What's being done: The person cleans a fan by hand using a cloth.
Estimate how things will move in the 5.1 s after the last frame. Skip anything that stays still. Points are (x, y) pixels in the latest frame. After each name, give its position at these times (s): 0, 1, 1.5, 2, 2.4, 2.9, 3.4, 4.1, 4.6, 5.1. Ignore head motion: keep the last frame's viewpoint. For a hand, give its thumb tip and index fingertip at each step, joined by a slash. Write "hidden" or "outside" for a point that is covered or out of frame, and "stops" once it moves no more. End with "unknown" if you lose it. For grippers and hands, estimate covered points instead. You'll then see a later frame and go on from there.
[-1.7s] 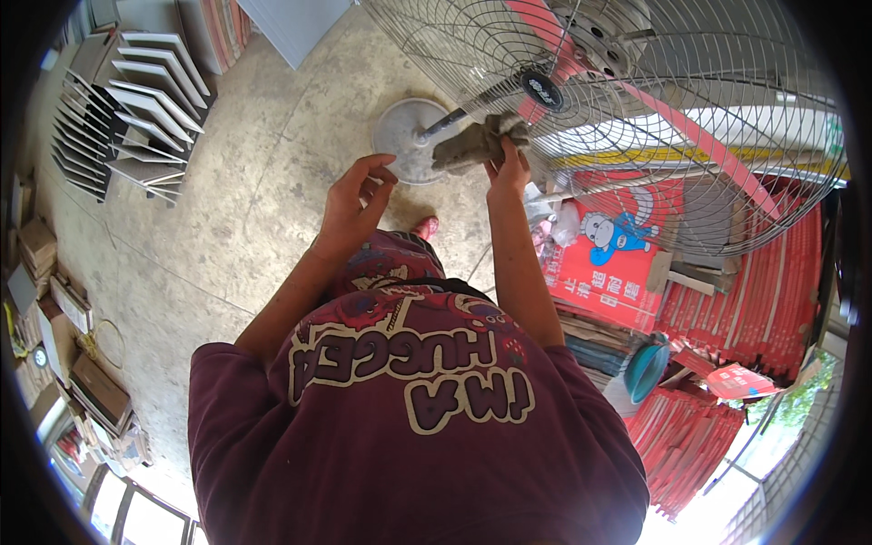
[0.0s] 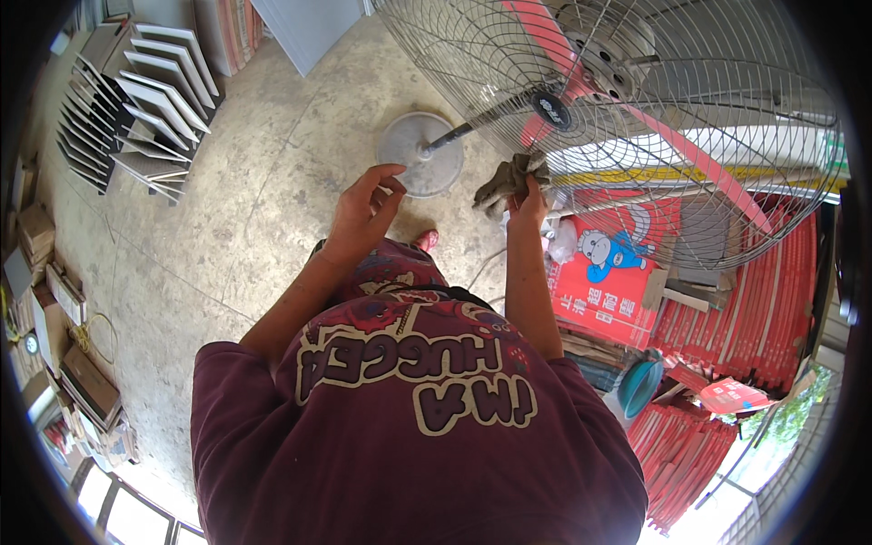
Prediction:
gray-brown cleaning cloth: (514, 178) (498, 165) (463, 146) (487, 159) (490, 172) (433, 153) (430, 161) (449, 101) (451, 171) (444, 180)
right hand: (529, 174)/(529, 173) (521, 159)/(521, 160) (488, 137)/(488, 137) (508, 151)/(508, 152) (512, 165)/(510, 167) (446, 156)/(445, 146) (441, 165)/(435, 149) (491, 185)/(482, 176) (482, 180)/(473, 171) (465, 178)/(458, 157)

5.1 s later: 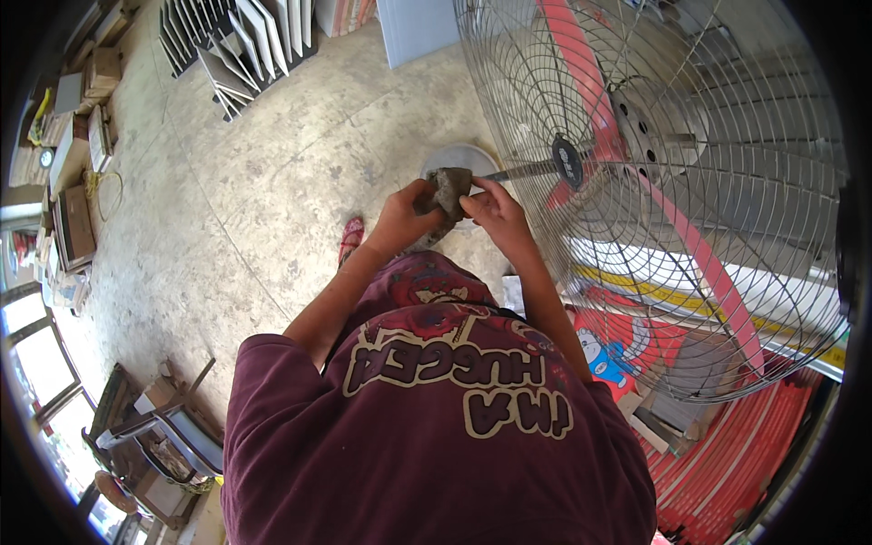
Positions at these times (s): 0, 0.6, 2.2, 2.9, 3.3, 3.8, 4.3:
gray-brown cleaning cloth: (447, 196) (450, 168) (422, 164) (411, 164) (394, 164) (360, 121) (377, 107)
left hand: (438, 214)/(432, 192) (433, 199)/(429, 172) unknown
right hand: (464, 200)/(471, 182) (465, 170)/(480, 161) (452, 148)/(465, 137) (426, 153)/(441, 132) (402, 175)/(415, 152) (398, 169)/(410, 146) (413, 153)/(433, 120)

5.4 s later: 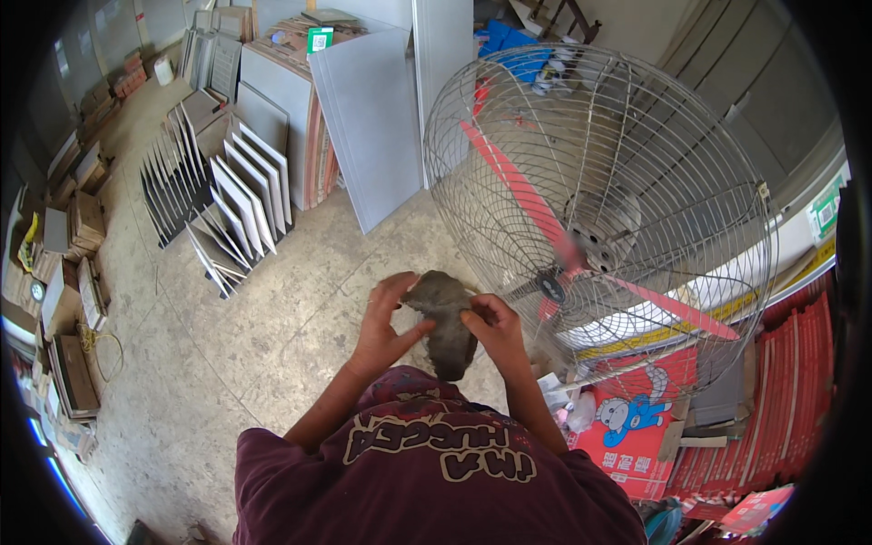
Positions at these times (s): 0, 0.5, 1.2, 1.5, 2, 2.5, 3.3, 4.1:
gray-brown cleaning cloth: (444, 317) (444, 327) (458, 123) (458, 169) (463, 133) (464, 197) (449, 193) (434, 174)
left hand: (428, 324)/(414, 279) (445, 341)/(433, 305) (460, 117)/(443, 99) (456, 159)/(443, 144) (468, 139)/(453, 120) (465, 198)/(456, 182) (448, 186)/(438, 171) (434, 167)/(423, 152)
right hand: (463, 315)/(467, 304) (461, 315)/(465, 305) (498, 321)/(499, 306) (500, 325)/(499, 312) (500, 328)/(496, 317) stops

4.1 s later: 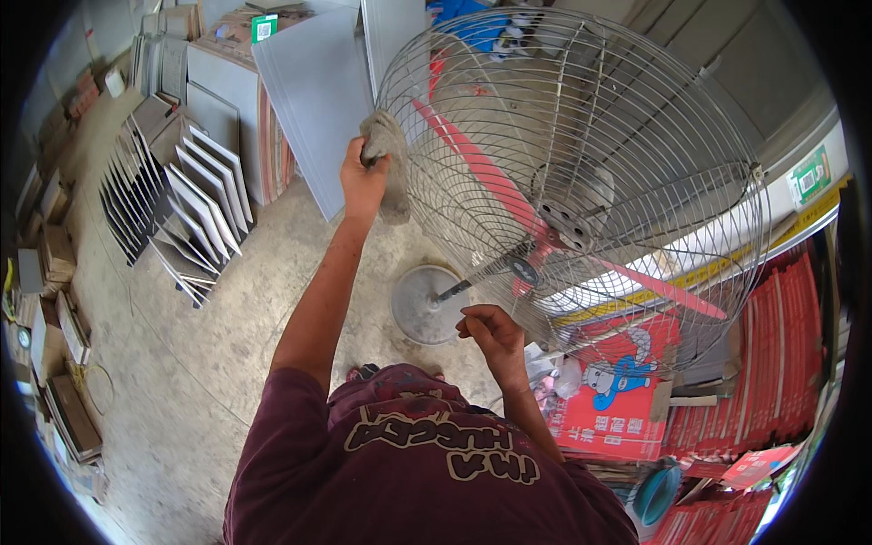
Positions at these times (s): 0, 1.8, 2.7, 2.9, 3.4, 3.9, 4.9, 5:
gray-brown cleaning cloth: (387, 159) (428, 204) (434, 189) (431, 188) (468, 278) (473, 288) (542, 145) (527, 142)
left hand: (386, 153)/(373, 138) (426, 206)/(417, 189) (435, 211)/(429, 190) (429, 203)/(420, 183) (467, 278)/(461, 255) (470, 304)/(465, 276) (412, 329)/(411, 298) (413, 330)/(412, 299)

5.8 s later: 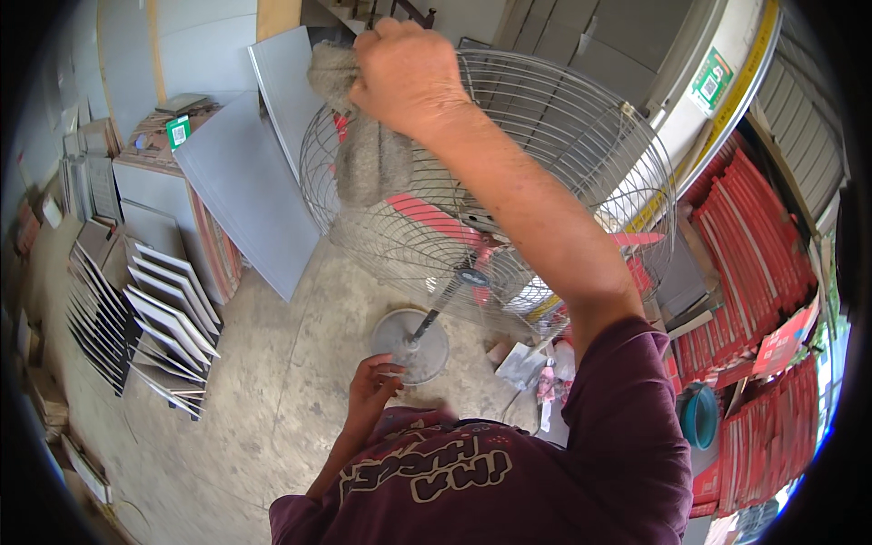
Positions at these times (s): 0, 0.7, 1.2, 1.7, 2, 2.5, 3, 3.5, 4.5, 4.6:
gray-brown cleaning cloth: (360, 125) (575, 135) (488, 233) (553, 273) (576, 260) (512, 311) (448, 391) (443, 388) (377, 197) (378, 201)
left hand: (398, 381)/(390, 358) (399, 399)/(394, 377) (413, 405)/(406, 384) (423, 426)/(416, 406) (418, 430)/(411, 411) (423, 435)/(416, 414) (447, 417)/(420, 378) (450, 403)/(432, 371) (387, 189)/(373, 171) (385, 191)/(370, 174)
right hand: (370, 78)/(373, 53) (606, 118)/(625, 90) (506, 254)/(507, 225) (572, 283)/(583, 253) (592, 269)/(609, 242) (526, 318)/(532, 294) (466, 394)/(462, 366) (459, 396)/(460, 372) (497, 393)/(495, 377) (498, 394)/(496, 377)

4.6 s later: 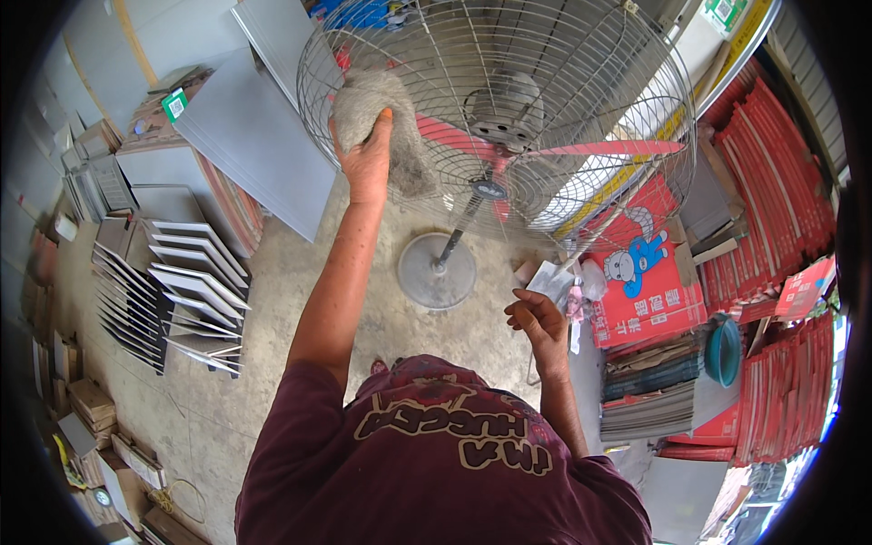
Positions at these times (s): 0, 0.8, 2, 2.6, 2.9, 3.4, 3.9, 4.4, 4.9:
gray-brown cleaning cloth: (377, 121) (336, 125) (459, 176) (424, 165) (462, 150) (431, 172) (465, 179) (532, 278) (532, 279)
left hand: (382, 110)/(366, 96) (340, 115)/(321, 104) (472, 175)/(444, 154) (426, 154)/(397, 137) (476, 152)/(440, 123) (434, 171)/(407, 156) (473, 179)/(451, 160) (538, 284)/(528, 259) (534, 294)/(529, 266)
right hand: (520, 310)/(517, 293) (511, 319)/(507, 302) (512, 325)/(508, 310) (524, 323)/(519, 307) (523, 322)/(518, 307) (527, 324)/(522, 308) (519, 322)/(513, 306) (534, 307)/(558, 283) (557, 303)/(546, 287)

